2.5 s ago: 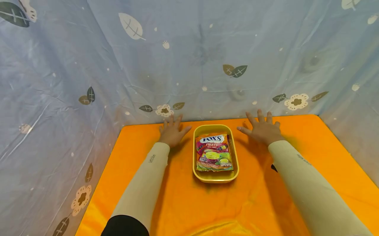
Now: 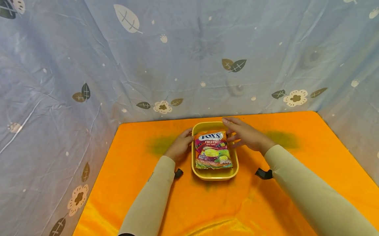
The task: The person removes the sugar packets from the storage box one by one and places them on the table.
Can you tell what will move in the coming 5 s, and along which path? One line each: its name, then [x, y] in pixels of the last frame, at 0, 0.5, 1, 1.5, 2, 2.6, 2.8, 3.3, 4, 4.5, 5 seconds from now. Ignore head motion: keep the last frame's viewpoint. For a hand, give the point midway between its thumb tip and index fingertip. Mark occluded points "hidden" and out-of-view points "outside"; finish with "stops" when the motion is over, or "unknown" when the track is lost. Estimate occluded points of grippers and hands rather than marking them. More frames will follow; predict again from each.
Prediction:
orange and red Fox's Fruits candy packet: [213, 150] [213, 151] [212, 151] [213, 150] [213, 149] [213, 145] [216, 140] [225, 133] [235, 126] [245, 122] [250, 123]
right hand: [226, 120] [211, 137] [210, 143] [211, 142] [211, 141] [214, 137] [217, 132] [226, 126] [240, 117] [250, 113] [257, 115]

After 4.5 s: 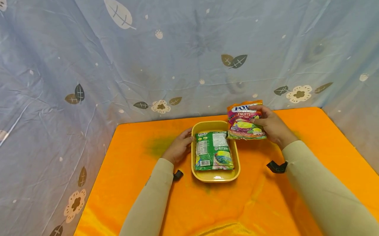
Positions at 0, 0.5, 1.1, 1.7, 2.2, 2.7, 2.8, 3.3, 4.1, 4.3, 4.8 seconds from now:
orange and red Fox's Fruits candy packet: [246, 121] [252, 122] [250, 129] stops
right hand: [252, 112] [259, 113] [255, 121] [256, 121] [265, 121] [273, 121] [273, 121] [272, 118] [250, 115] [245, 116] [227, 126]

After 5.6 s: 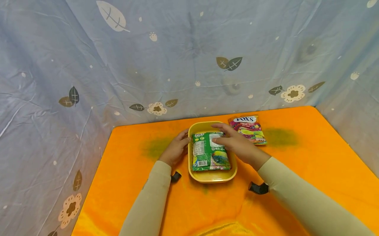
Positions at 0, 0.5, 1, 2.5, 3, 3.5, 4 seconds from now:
right hand: [213, 132] [211, 132] [214, 132] [206, 145] [206, 145] [206, 144] [208, 142]

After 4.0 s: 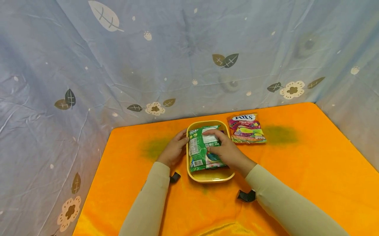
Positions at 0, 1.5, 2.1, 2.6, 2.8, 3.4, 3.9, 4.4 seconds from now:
green Fox's candy packet: [207, 148] [226, 133] [247, 124] [260, 121] [263, 122] [275, 124] [279, 126] [281, 127]
right hand: [206, 141] [229, 126] [250, 116] [265, 112] [268, 113] [279, 115] [283, 117] [284, 118]

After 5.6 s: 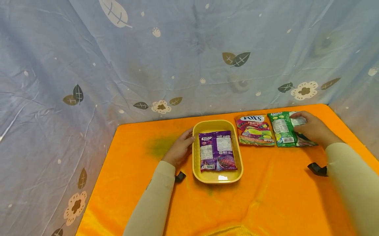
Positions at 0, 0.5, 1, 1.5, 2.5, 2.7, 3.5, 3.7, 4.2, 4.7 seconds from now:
right hand: [293, 122] [295, 118] [287, 109] [278, 109] [249, 116] [243, 119] [224, 131] [220, 135] [216, 139] [218, 138]

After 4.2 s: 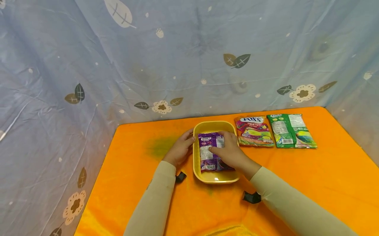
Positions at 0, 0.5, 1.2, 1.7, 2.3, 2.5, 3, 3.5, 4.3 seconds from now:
right hand: [216, 140] [218, 139] [216, 141] [211, 148] [211, 148] [211, 148] [212, 145] [212, 142] [218, 140]

